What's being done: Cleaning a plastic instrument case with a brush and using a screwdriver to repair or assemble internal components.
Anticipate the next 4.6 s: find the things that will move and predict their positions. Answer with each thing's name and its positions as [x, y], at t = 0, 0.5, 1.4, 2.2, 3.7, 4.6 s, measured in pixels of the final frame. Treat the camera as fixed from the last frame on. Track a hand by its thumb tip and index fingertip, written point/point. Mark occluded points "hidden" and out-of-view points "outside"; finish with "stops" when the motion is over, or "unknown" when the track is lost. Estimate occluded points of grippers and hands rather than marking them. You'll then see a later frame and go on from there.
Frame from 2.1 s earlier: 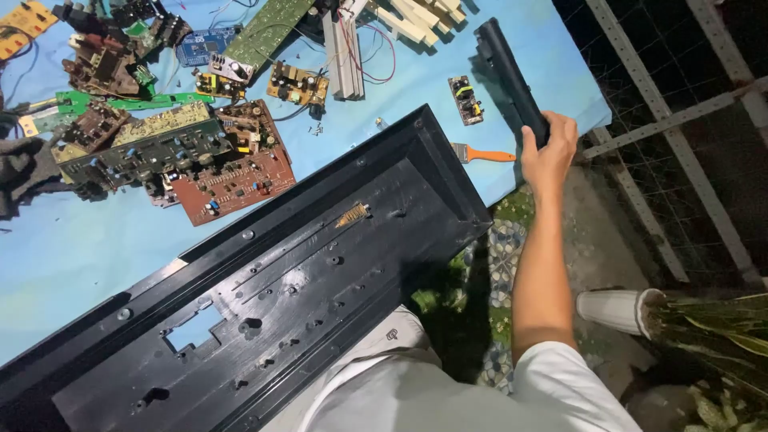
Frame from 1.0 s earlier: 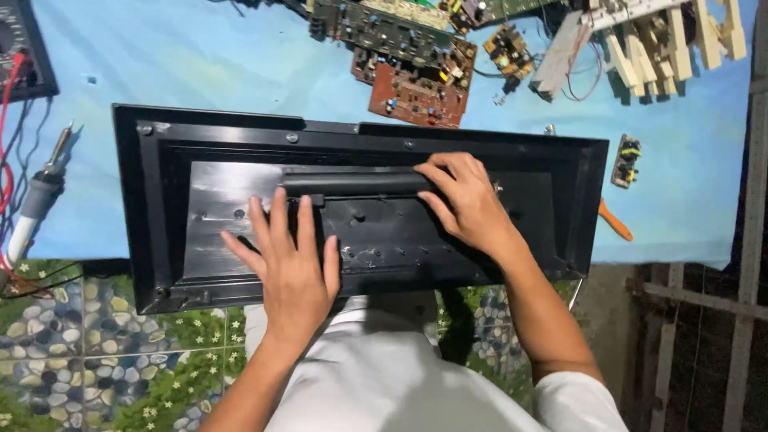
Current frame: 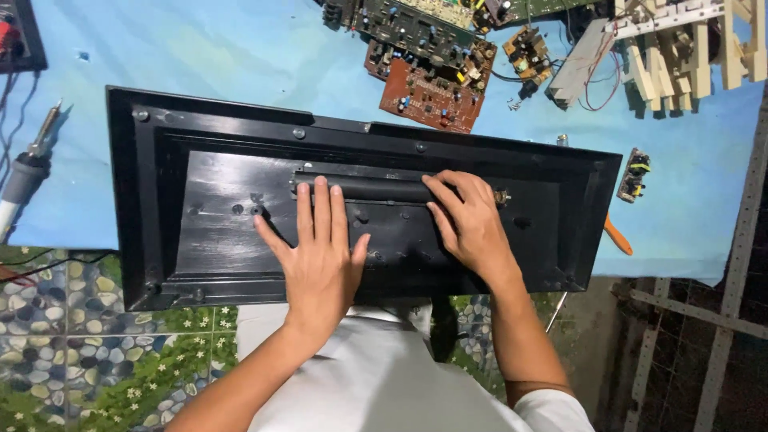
black plastic instrument case: [364, 211] [364, 211] [393, 218] [395, 214] [388, 220] [388, 220]
long black battery compartment: [386, 190] [391, 189] [423, 191] [425, 190] [415, 191] [415, 192]
left hand: [366, 234]/[334, 187] [369, 233]/[339, 186] [379, 211]/[397, 173] [381, 207]/[411, 172] [378, 212]/[409, 177] [377, 214]/[411, 177]
right hand: [431, 205]/[427, 179] [437, 210]/[440, 181] [511, 210]/[518, 196] [511, 215]/[518, 199] [542, 108]/[545, 104] [494, 191]/[495, 188]

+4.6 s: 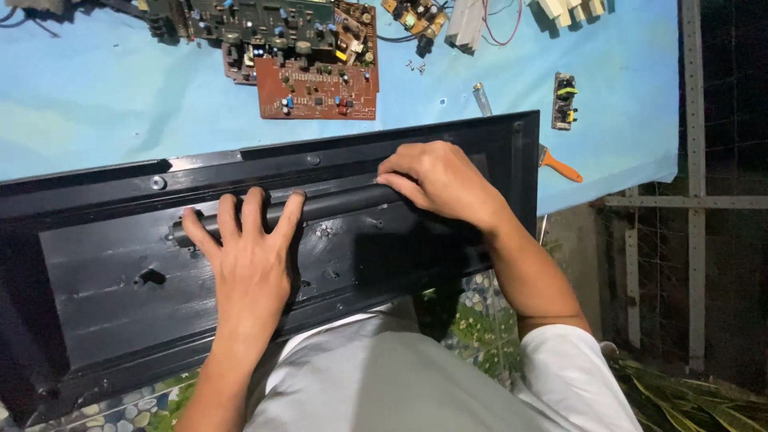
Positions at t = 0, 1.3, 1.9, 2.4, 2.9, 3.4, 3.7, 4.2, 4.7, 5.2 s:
clear-handled screwdriver: [482, 101] [482, 101] [482, 101] [482, 101] [478, 93] [440, 151] [417, 162] [411, 168] stops
right hand: [387, 179]/[387, 175] [384, 177]/[388, 173] [450, 133]/[449, 129] [493, 97]/[505, 76] [477, 94]/[483, 82] [448, 152]/[470, 117] [431, 163]/[447, 132] [420, 169]/[435, 139] stops

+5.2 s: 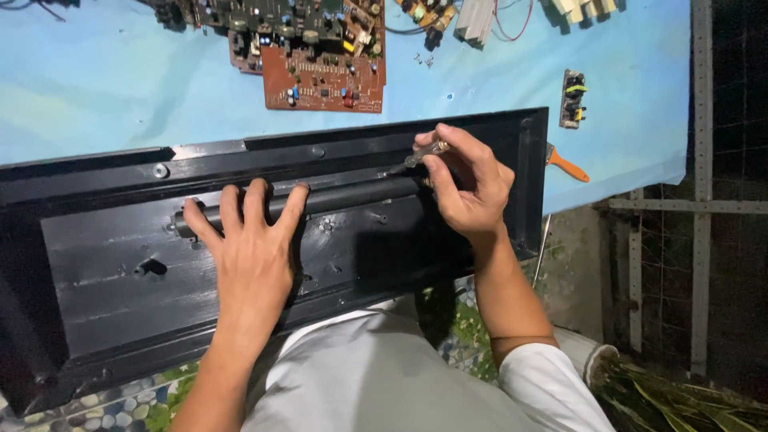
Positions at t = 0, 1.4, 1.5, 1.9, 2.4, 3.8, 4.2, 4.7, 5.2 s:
right hand: [426, 160]/[443, 129] [417, 166]/[439, 143] [417, 167]/[441, 142] [420, 162]/[444, 140] [419, 163]/[444, 142] [396, 169]/[416, 150] [400, 163]/[407, 138] [405, 162]/[409, 130] [401, 164]/[405, 130]

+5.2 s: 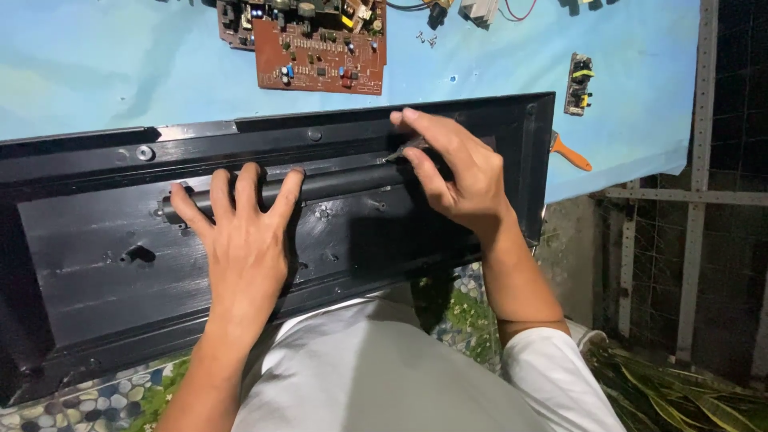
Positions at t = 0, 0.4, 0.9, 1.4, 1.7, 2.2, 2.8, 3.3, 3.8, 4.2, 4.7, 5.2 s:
clear-handled screwdriver: [410, 146] [409, 147] [403, 142] [405, 174] [424, 170] [420, 172] [397, 153] [398, 143] [395, 147] [393, 152] [399, 155] [407, 151]
left hand: [271, 219]/[291, 171] [271, 218]/[291, 169] [279, 215]/[294, 163] [268, 233]/[288, 185] [256, 221]/[278, 169] [247, 200]/[266, 148] [217, 198]/[235, 141] [208, 198]/[238, 133] [204, 192]/[236, 129] [204, 196]/[230, 135] [211, 191]/[233, 131] [212, 196]/[239, 136]
right hand: [404, 150]/[409, 113] [405, 150]/[408, 118] [406, 153]/[412, 121] [403, 175]/[416, 133] [420, 161]/[451, 102] [418, 160]/[446, 109] [385, 139]/[421, 59] [383, 141]/[414, 71] [382, 138]/[410, 79] [390, 139]/[412, 89] [388, 145]/[414, 97] [389, 145]/[414, 98]

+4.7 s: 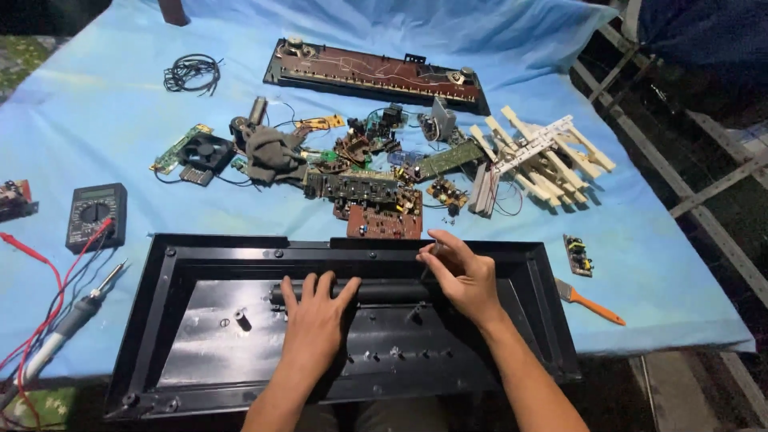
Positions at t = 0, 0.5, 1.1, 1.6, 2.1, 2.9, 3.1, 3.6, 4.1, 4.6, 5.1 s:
clear-handled screwdriver: [430, 260] [433, 258] [434, 259] [437, 262] [522, 215] [462, 218] [465, 218] [467, 219] [471, 214] [470, 252] [443, 313]
small metal screw: hidden hidden hidden hidden hidden hidden hidden hidden hidden [445, 253] [423, 315]
left hand: [331, 314]/[351, 279] [331, 317]/[354, 281] [333, 318]/[355, 281] [336, 318]/[356, 283] [340, 319]/[359, 284] [344, 320]/[357, 282] [344, 320]/[358, 283] [342, 321]/[357, 284] [341, 323]/[357, 286] [335, 320]/[361, 289] [334, 319]/[359, 294]
right hand: [425, 260]/[430, 231] [425, 259]/[430, 231] [428, 257]/[433, 231] [429, 260]/[437, 234] [519, 207]/[526, 191] [458, 233]/[460, 220] [460, 231]/[460, 218] [463, 230]/[467, 225] [460, 224]/[465, 221] [453, 262]/[449, 254] [436, 319]/[429, 314]

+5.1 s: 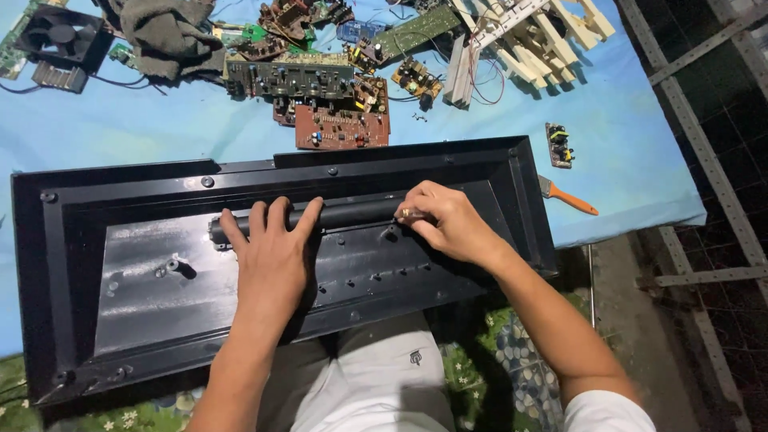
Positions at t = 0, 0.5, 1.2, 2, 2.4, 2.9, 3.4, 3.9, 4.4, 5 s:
clear-handled screwdriver: [418, 215] [414, 226] [413, 226] [410, 231] [415, 236] [416, 233] [416, 234] [417, 230] [418, 230] [470, 200]
right hand: [410, 221]/[401, 218] [408, 222]/[397, 219] [408, 222]/[400, 219] [408, 218]/[399, 219] [408, 221]/[401, 220] [408, 224]/[402, 222] [407, 226]/[403, 222] [403, 225]/[403, 221] [403, 226]/[402, 221] [452, 195]/[445, 184]

